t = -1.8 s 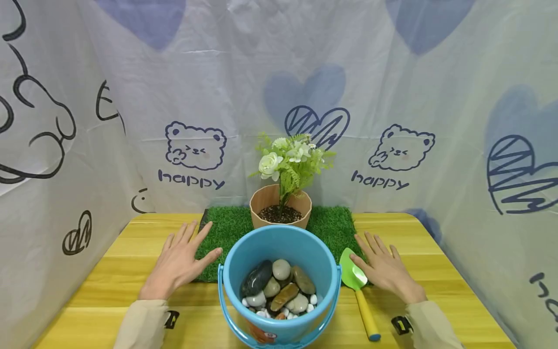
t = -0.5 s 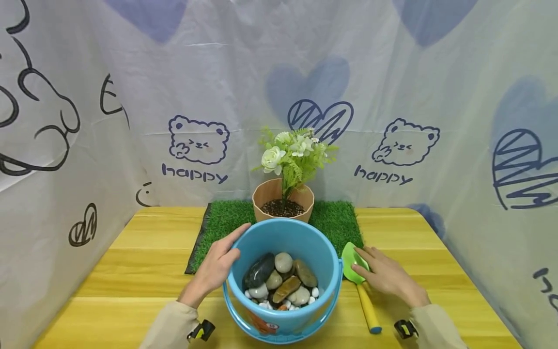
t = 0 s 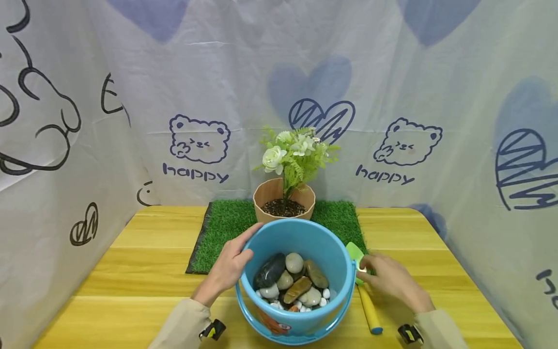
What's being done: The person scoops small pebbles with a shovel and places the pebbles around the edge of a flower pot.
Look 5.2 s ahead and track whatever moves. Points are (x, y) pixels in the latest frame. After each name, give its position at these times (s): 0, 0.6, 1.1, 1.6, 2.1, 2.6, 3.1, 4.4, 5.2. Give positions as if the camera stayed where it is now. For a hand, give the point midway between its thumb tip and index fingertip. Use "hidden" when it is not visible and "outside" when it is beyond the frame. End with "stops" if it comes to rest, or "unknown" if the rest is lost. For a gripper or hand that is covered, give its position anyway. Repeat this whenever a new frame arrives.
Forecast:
green shovel with yellow handle: (360, 284) (363, 284) (365, 277) (364, 260) (365, 251) (359, 234) (337, 245) (320, 257) (319, 263)
right hand: (351, 267) (361, 304) (362, 284) (362, 268) (362, 259) (358, 245) (341, 252) (328, 260) (331, 265)

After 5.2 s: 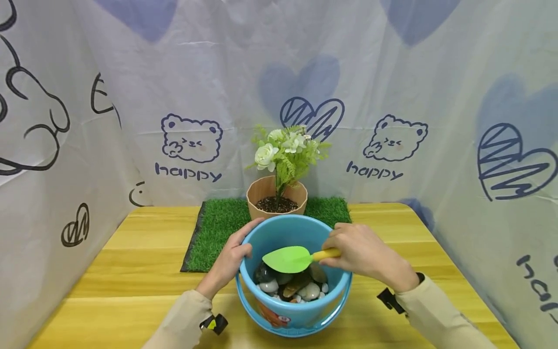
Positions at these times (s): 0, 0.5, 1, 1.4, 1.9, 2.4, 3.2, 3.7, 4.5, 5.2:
green shovel with yellow handle: (311, 257) (312, 265) (317, 267) (310, 265) (309, 261) (309, 258) (302, 258) (302, 253) (309, 243) (314, 241)
large black pebble: (264, 272) (264, 272) (264, 272) (264, 272) (264, 272) (264, 272) (268, 266) (266, 262) (270, 248) (274, 246)
right hand: (323, 258) (318, 262) (320, 264) (316, 265) (313, 259) (310, 256) (308, 255) (308, 250) (312, 240) (318, 238)

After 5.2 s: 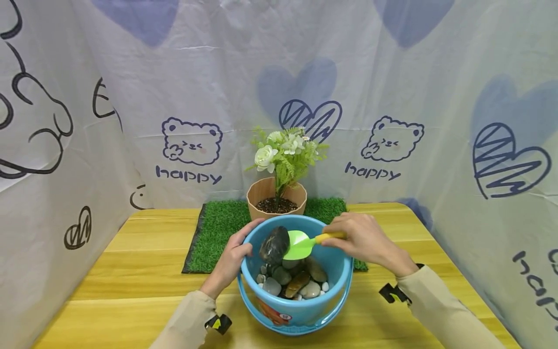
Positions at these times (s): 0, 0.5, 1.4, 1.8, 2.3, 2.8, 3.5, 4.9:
green shovel with yellow handle: (314, 240) (318, 237) (319, 231) (320, 223) (318, 211) (312, 199) (305, 202) (297, 202)
large black pebble: (275, 244) (278, 238) (279, 231) (281, 223) (281, 209) (276, 199) (276, 205) (266, 207)
right hand: (317, 237) (321, 234) (322, 229) (323, 221) (321, 209) (315, 198) (307, 201) (297, 200)

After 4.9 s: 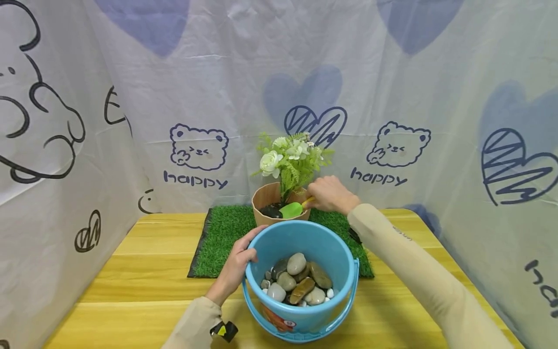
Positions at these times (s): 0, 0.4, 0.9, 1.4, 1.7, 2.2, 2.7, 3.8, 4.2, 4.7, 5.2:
green shovel with yellow handle: (302, 207) (306, 204) (303, 202) (306, 205) (309, 207) (314, 210) (325, 214) (334, 236) (335, 245) (336, 253) (334, 256)
right hand: (301, 205) (307, 202) (304, 200) (309, 206) (313, 210) (316, 211) (327, 214) (338, 238) (337, 244) (341, 251) (339, 250)

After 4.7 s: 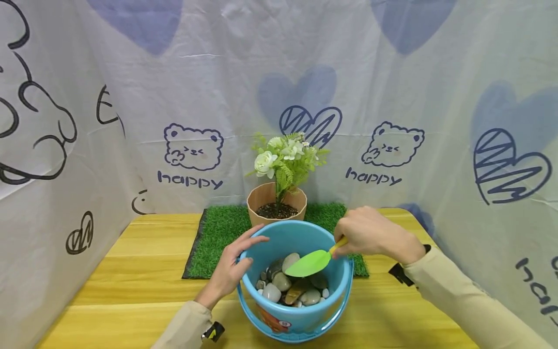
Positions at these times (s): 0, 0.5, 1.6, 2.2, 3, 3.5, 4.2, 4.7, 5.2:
green shovel with yellow handle: (330, 253) (328, 255) (317, 261) (314, 258) (309, 249) (309, 247) (305, 249) stops
light grey oval pebble: (290, 262) (290, 262) (286, 261) (284, 258) (281, 252) (278, 250) (272, 253) stops
right hand: (335, 250) (334, 250) (323, 255) (320, 253) (316, 246) (316, 247) (309, 246) stops

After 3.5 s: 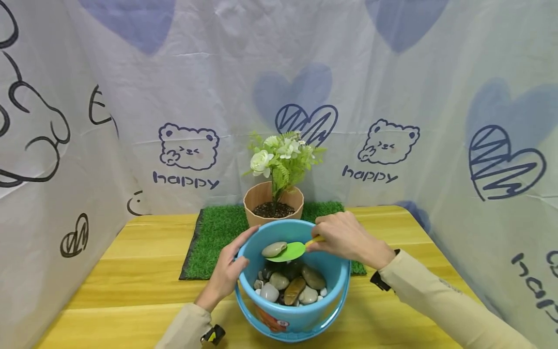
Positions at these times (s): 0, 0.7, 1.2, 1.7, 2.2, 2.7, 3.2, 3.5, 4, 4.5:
green shovel with yellow handle: (306, 246) (302, 248) (301, 247) (301, 248) (301, 246) (303, 244) (309, 239) (314, 232) (318, 219) (310, 206)
light grey oval pebble: (275, 249) (269, 253) (268, 254) (266, 254) (266, 252) (268, 249) (273, 242) (278, 234) (282, 218) (278, 205)
right hand: (313, 246) (306, 245) (304, 245) (304, 246) (305, 245) (305, 241) (310, 237) (315, 232) (320, 218) (314, 207)

